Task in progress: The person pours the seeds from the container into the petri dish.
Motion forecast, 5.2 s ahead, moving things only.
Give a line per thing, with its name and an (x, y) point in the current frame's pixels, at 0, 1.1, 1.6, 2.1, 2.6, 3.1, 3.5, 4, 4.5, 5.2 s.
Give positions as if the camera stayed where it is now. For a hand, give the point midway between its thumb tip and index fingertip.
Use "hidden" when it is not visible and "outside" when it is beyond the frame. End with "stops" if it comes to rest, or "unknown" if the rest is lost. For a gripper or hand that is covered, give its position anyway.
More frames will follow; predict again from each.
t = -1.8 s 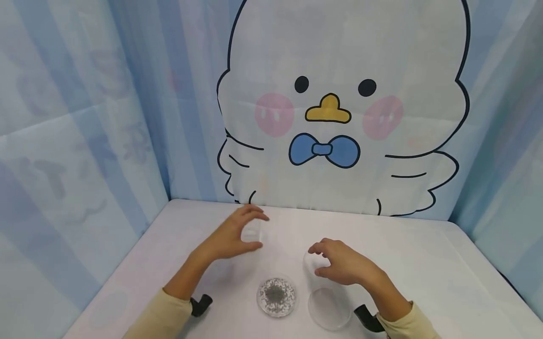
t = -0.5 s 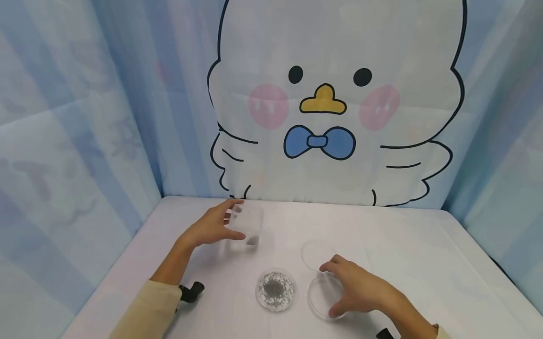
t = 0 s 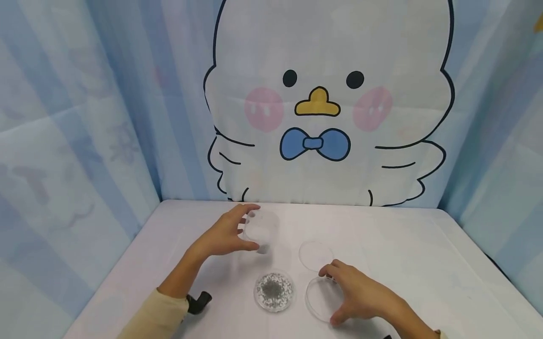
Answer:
clear square plastic container: (260, 231) (300, 250) (306, 255) (310, 255) (311, 256) (312, 257) (313, 258) (314, 258) (316, 257) (317, 255)
left hand: (261, 226) (304, 247) (309, 253) (312, 255) (314, 258) (316, 260) (319, 261) (323, 259) stops

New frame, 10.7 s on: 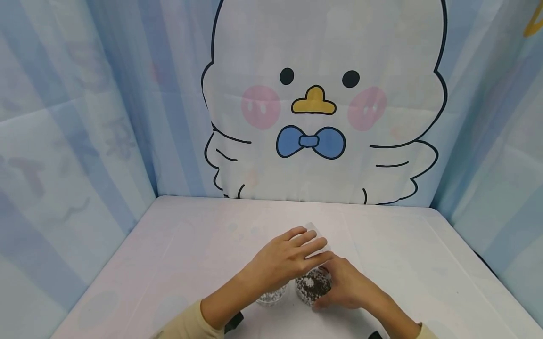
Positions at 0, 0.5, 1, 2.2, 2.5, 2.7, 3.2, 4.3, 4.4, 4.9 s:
clear square plastic container: (311, 247) (311, 246) (311, 245) (269, 230) stops
clear petri dish lid: hidden hidden hidden (309, 250) (309, 250) (309, 250) (309, 250) (309, 250) (311, 249) (325, 253)
left hand: (318, 258) (315, 258) (318, 257) (268, 223) (264, 224) (263, 224) (271, 217) (314, 279) (315, 281) (313, 284)
right hand: (312, 280) (311, 278) (311, 279) (314, 284) (314, 284) (313, 284) (313, 284) (315, 247) (315, 248) (327, 248)

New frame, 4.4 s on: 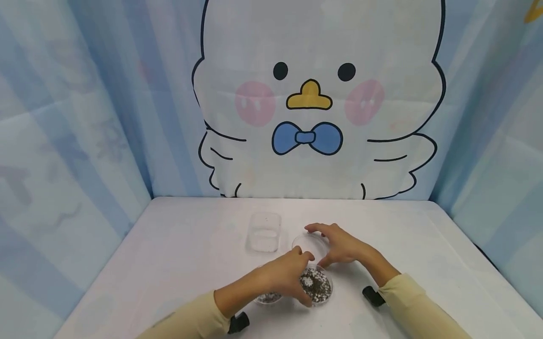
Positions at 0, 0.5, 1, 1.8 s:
clear petri dish lid: (309, 248) (323, 252) (349, 266) (328, 275)
left hand: (314, 280) (312, 284) (311, 284) (302, 263)
right hand: (314, 246) (326, 246) (347, 242) (325, 274)

